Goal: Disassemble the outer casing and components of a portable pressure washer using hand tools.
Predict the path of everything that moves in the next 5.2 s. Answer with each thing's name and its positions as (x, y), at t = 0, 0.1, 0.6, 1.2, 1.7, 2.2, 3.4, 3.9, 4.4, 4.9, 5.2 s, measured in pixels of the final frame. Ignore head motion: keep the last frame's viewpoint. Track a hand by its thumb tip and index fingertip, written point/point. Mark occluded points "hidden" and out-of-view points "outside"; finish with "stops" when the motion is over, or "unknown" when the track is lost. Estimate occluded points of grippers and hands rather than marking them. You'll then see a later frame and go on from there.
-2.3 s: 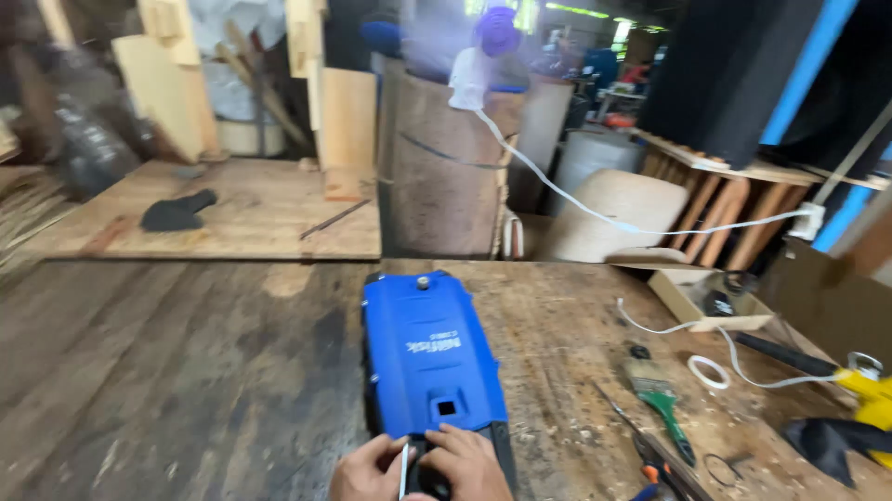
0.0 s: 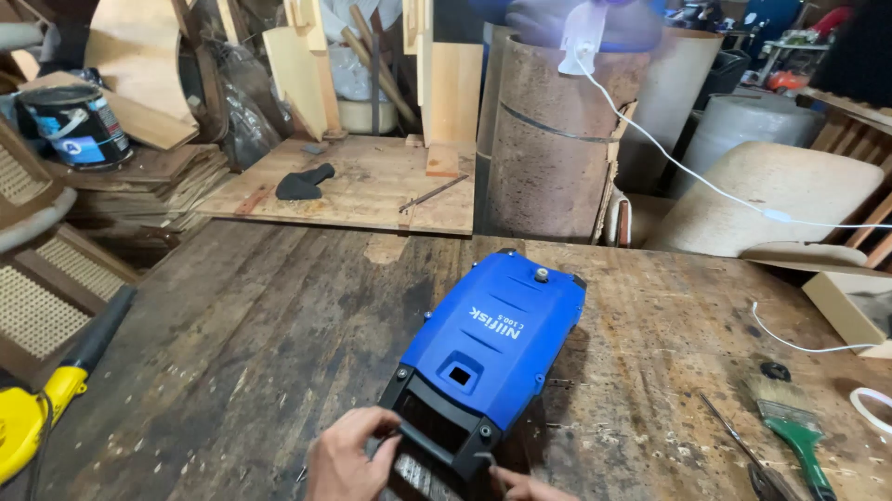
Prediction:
silver hex key: (491, 466) (524, 461) (567, 468) (563, 453) (526, 429) (510, 422) (509, 428) (509, 429) (506, 432) (507, 431) (506, 448)
left hand: (393, 439)/(394, 415) (419, 432)/(417, 416) (471, 420)/(471, 407) (491, 440)/(493, 417) (489, 443)/(488, 428) (487, 444)/(488, 433) (483, 450)/(482, 436) stops
right hand: outside (530, 488)/(527, 491) outside/(574, 492) (582, 487)/(575, 473) (545, 441)/(545, 437) (529, 428)/(520, 408) (530, 434)/(533, 430) (528, 431)/(529, 425) (527, 436)/(524, 427) (527, 441)/(527, 434) (526, 467)/(526, 452)

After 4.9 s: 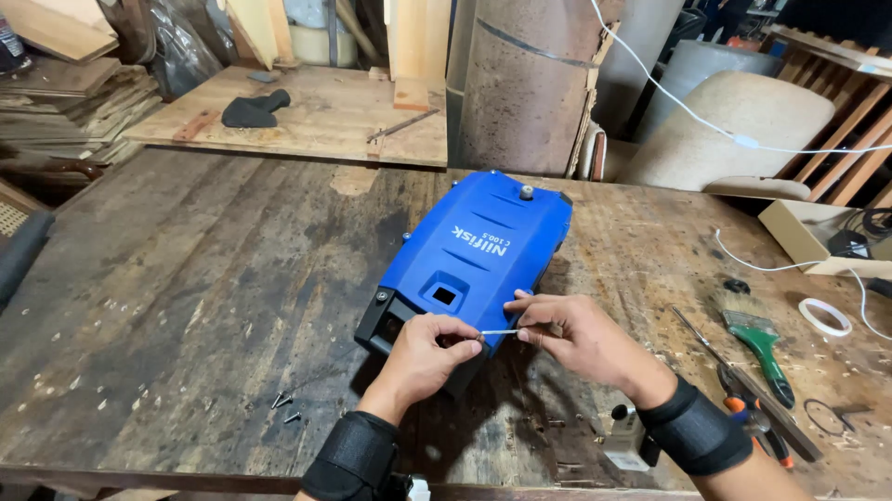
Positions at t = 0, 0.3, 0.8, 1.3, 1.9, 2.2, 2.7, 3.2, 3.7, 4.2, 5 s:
silver hex key: (502, 331) (504, 345) (481, 354) (486, 352) (476, 346) (477, 357) (481, 342) (475, 342) (481, 327) (480, 327) (469, 337)
right hand: (523, 339)/(522, 334) (524, 361)/(524, 347) (504, 396)/(492, 374) (503, 389)/(490, 373) (490, 373)/(475, 362) (496, 373)/(478, 366) (508, 348)/(481, 335) (499, 345)/(482, 338) (503, 331)/(479, 314) (524, 334)/(480, 317) (464, 324)/(447, 308)

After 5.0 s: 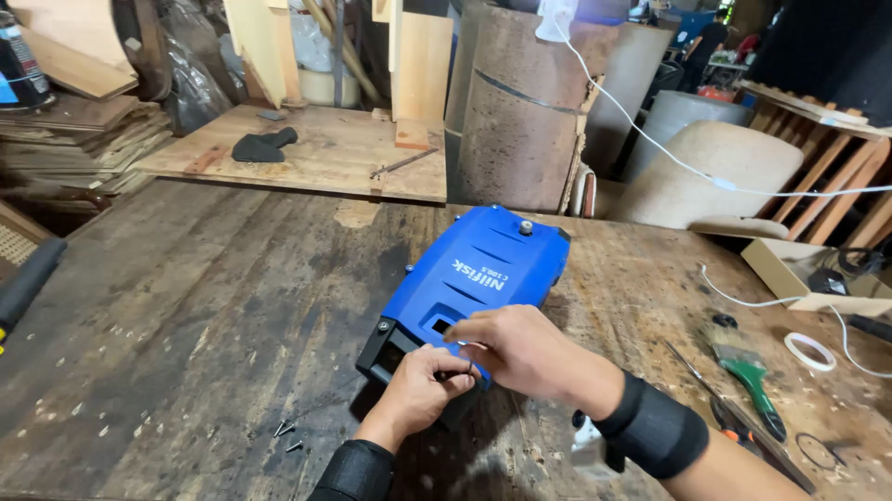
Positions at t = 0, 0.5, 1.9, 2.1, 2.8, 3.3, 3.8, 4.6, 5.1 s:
left hand: (469, 385)/(474, 376) (461, 391)/(469, 376) (467, 380)/(469, 374) (467, 384)/(470, 376) (461, 392)/(465, 385) (462, 397)/(463, 384) (458, 397)/(461, 388) (461, 398)/(466, 384) (456, 399)/(453, 393)
right hand: (466, 350)/(450, 334) (493, 363)/(460, 346) (502, 359)/(466, 347) (479, 373)/(468, 361) (481, 362)/(459, 346) (470, 377)/(451, 366) (479, 387)/(448, 376) (482, 380)/(442, 363) (462, 389)/(466, 372)

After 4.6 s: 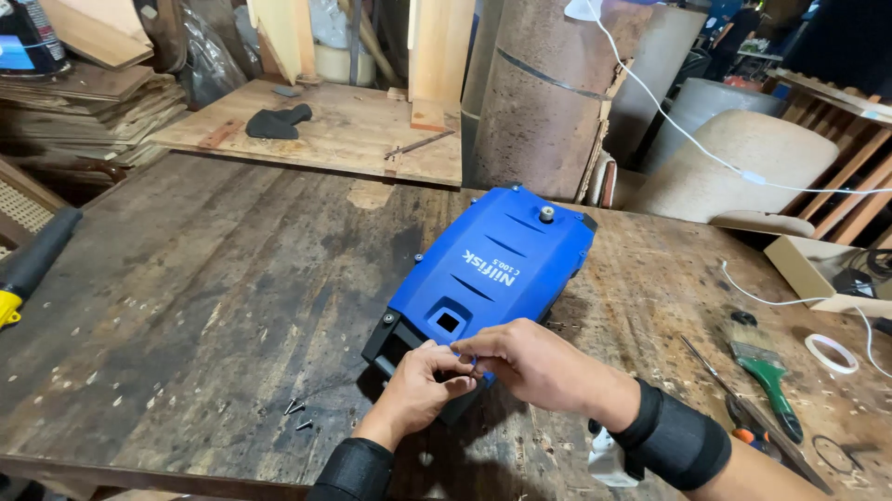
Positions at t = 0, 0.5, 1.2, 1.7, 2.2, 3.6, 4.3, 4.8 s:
right hand: (496, 371)/(455, 351) (474, 378)/(479, 361) (510, 378)/(480, 365) (455, 365)/(448, 345) (474, 363)/(465, 353) (457, 367)/(445, 350) (473, 369)/(489, 359) (477, 371)/(493, 362)

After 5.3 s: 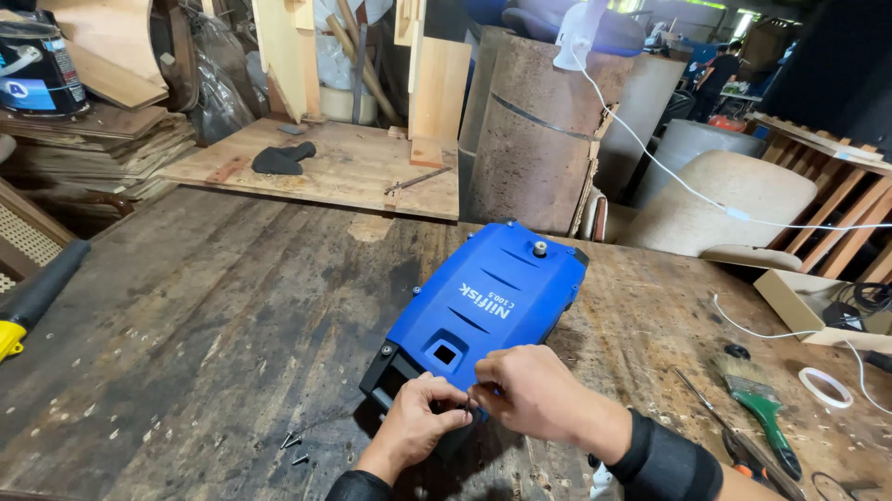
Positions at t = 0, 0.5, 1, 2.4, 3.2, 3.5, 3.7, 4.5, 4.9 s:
right hand: (479, 400)/(493, 393) (503, 396)/(462, 386) (459, 392)/(474, 388) (492, 413)/(473, 405) (484, 409)/(469, 399) (487, 411)/(473, 400) (479, 414)/(475, 401) (486, 397)/(470, 377) (482, 405)/(463, 385)

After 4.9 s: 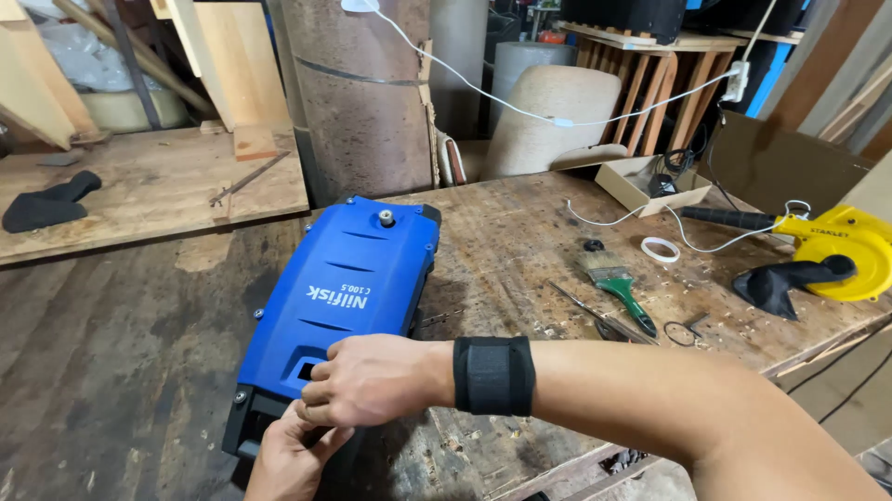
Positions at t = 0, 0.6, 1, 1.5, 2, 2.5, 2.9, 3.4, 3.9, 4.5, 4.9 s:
left hand: (346, 429)/(345, 413) (344, 435)/(350, 416) (346, 434)/(342, 430) (346, 433)/(344, 429) (339, 436)/(343, 430) (351, 429)/(347, 431) (348, 433)/(345, 433) (347, 431)/(342, 426) (350, 413)/(343, 411) (346, 410)/(312, 332) (335, 395)/(310, 347)
right hand: (335, 423)/(310, 410) (333, 431)/(343, 418) (351, 423)/(365, 403) (349, 433)/(337, 423) (334, 443)/(331, 421) (349, 432)/(319, 425) (353, 460)/(328, 429) (332, 424)/(364, 416) (538, 368)/(527, 387) (553, 347)/(540, 368) (554, 351)/(539, 368)

